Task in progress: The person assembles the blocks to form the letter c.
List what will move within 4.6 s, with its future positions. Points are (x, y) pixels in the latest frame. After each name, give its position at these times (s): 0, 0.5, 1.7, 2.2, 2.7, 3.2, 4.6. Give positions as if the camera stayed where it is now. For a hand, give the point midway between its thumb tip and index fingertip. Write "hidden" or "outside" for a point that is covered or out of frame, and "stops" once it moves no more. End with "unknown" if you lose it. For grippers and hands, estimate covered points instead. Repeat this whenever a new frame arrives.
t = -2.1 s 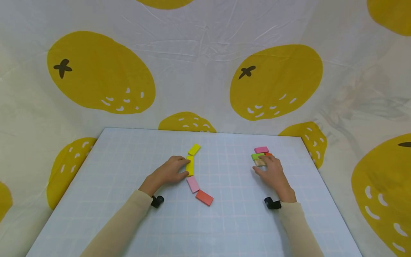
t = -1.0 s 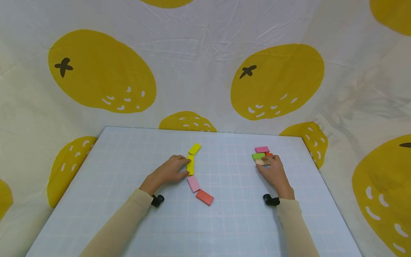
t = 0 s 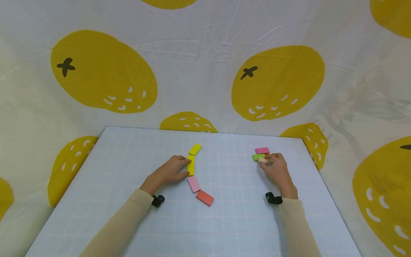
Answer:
beige wooden block: (265, 161) (258, 156) (228, 144) (219, 140) (212, 140) (207, 142) (205, 143)
right hand: (264, 162) (257, 157) (227, 146) (217, 142) (211, 142) (205, 145) (204, 145)

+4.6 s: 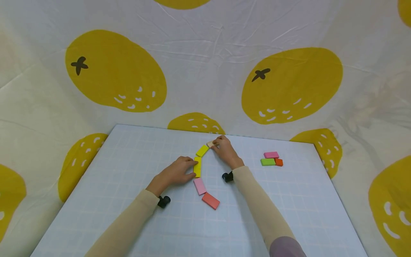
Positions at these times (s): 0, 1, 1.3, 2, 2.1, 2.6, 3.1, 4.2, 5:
green block: (268, 162) (268, 162) (268, 162) (268, 162) (268, 162) (269, 162) (265, 164) (264, 163) (259, 157)
right hand: (211, 146) (212, 146) (218, 146) (246, 152) (250, 154) (267, 162) (266, 164) (263, 164) (257, 158)

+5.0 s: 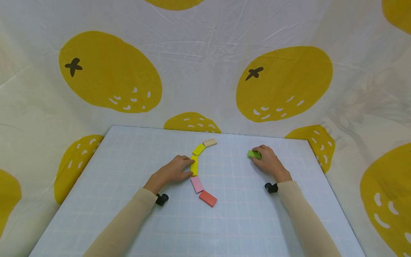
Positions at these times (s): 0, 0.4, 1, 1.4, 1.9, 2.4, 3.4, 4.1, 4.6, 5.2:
green block: (254, 155) (248, 152) (237, 148) (233, 146) (228, 143) (225, 143) stops
right hand: (253, 156) (246, 153) (234, 149) (231, 147) (226, 144) (224, 143) (222, 142) (219, 142) (220, 142) (238, 143)

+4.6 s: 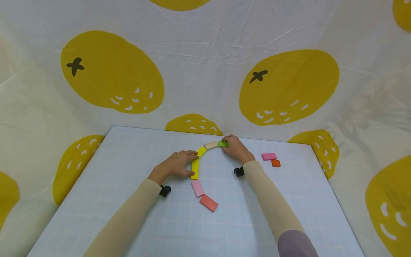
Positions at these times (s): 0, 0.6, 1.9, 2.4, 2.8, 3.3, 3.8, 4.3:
bright pink block: (269, 156) (269, 156) (268, 156) (265, 154) (262, 156) (258, 164) (253, 172) (252, 179)
right hand: (222, 145) (240, 146) (266, 157) (262, 155) (260, 158) (254, 166) (249, 173) (246, 180)

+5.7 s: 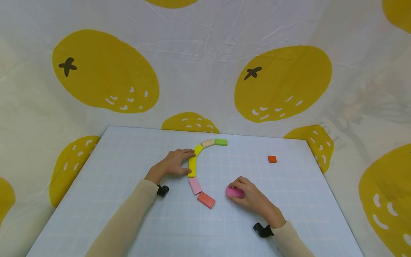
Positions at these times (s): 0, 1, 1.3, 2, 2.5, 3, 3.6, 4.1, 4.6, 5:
bright pink block: (234, 193) (226, 204) stops
right hand: (228, 196) (219, 208) (217, 208) (216, 208) (216, 209) (216, 209) (221, 199) (245, 174) (262, 165) (269, 162)

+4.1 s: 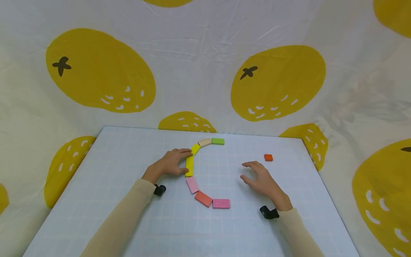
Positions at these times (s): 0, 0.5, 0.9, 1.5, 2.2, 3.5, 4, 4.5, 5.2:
small orange square block: (268, 157) (268, 157) (268, 157) (268, 157) (269, 157) (247, 176) (244, 181) (239, 189) (236, 198)
right hand: (242, 173) (259, 164) (265, 161) (269, 157) (268, 159) (247, 179) (243, 185) (238, 193) (233, 203)

